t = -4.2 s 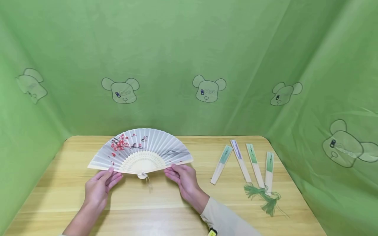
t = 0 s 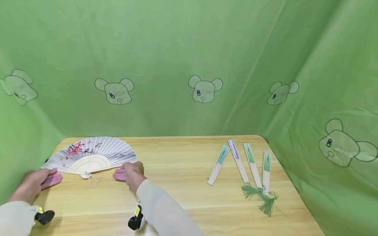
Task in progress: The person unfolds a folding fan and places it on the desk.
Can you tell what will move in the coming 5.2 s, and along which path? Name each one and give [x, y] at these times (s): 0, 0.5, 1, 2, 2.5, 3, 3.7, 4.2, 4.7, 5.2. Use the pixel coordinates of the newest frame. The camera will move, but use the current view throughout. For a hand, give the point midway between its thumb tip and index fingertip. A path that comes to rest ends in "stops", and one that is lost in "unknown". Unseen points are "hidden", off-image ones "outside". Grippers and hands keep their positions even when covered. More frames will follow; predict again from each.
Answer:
right hand: [133, 166] [133, 166] [134, 166] [156, 162] [167, 160] [185, 151] [210, 146] [222, 146] [232, 149] [235, 153]

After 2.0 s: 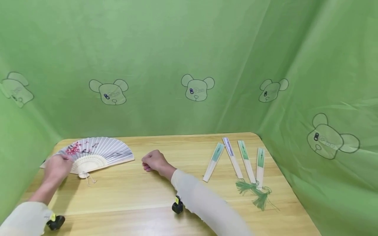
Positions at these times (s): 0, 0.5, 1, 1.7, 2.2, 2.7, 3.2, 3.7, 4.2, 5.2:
left hand: [83, 161] [102, 154] [120, 152] [140, 152] [157, 152] [173, 152] [189, 154] [201, 157] [209, 160] [219, 172]
right hand: [152, 160] [163, 158] [180, 149] [204, 144] [216, 143] [226, 146] [229, 150] [230, 151] [231, 149] [229, 147]

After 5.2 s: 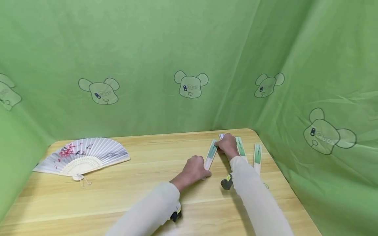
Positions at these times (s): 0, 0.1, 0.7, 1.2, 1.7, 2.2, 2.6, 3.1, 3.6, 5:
green folding fan with dark branches: [210, 159] [209, 159] [206, 159] [204, 160] [198, 163] [191, 163] [186, 164] [182, 166] [178, 170] [176, 169]
left hand: [215, 170] [214, 170] [211, 170] [209, 171] [205, 173] [197, 173] [193, 174] [189, 172] [186, 177] [183, 178]
right hand: [226, 144] [226, 144] [222, 144] [221, 145] [215, 148] [205, 153] [200, 155] [196, 156] [192, 160] [188, 170]

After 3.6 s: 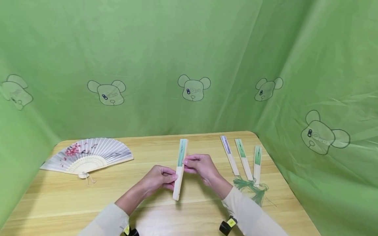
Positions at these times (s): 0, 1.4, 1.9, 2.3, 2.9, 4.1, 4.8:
green folding fan with dark branches: [180, 168] [178, 168] [178, 166] [177, 164] [175, 159] [174, 155] [172, 152]
left hand: [188, 176] [185, 177] [183, 174] [181, 173] [176, 171] [173, 168] [170, 166]
right hand: [194, 160] [190, 169] [191, 168] [192, 167] [195, 167] [198, 165] [199, 163]

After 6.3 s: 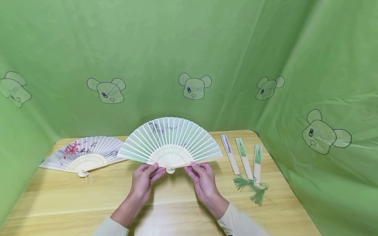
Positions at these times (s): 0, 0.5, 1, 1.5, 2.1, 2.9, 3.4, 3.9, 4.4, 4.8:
left hand: [167, 164] [167, 163] [168, 163] [167, 163] [166, 162] [186, 164] [183, 163] [180, 162] [176, 161] [173, 159]
right hand: [202, 161] [204, 162] [204, 162] [203, 161] [202, 161] [201, 163] [197, 163] [193, 162] [192, 163] [187, 165]

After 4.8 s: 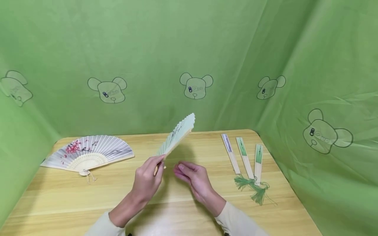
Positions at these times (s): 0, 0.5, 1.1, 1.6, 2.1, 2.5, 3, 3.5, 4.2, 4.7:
green folding fan with dark branches: [175, 138] [168, 136] [163, 136] [160, 136] [160, 136] [160, 137] [163, 140] [166, 145] [168, 148] [171, 150]
left hand: [174, 158] [172, 159] [169, 158] [166, 153] [161, 152] [156, 153] [155, 155] [157, 159] [158, 161] [159, 161]
right hand: [188, 164] [183, 164] [185, 163] [192, 157] [196, 153] [197, 153] [199, 154] [201, 156] [202, 157] [204, 157]

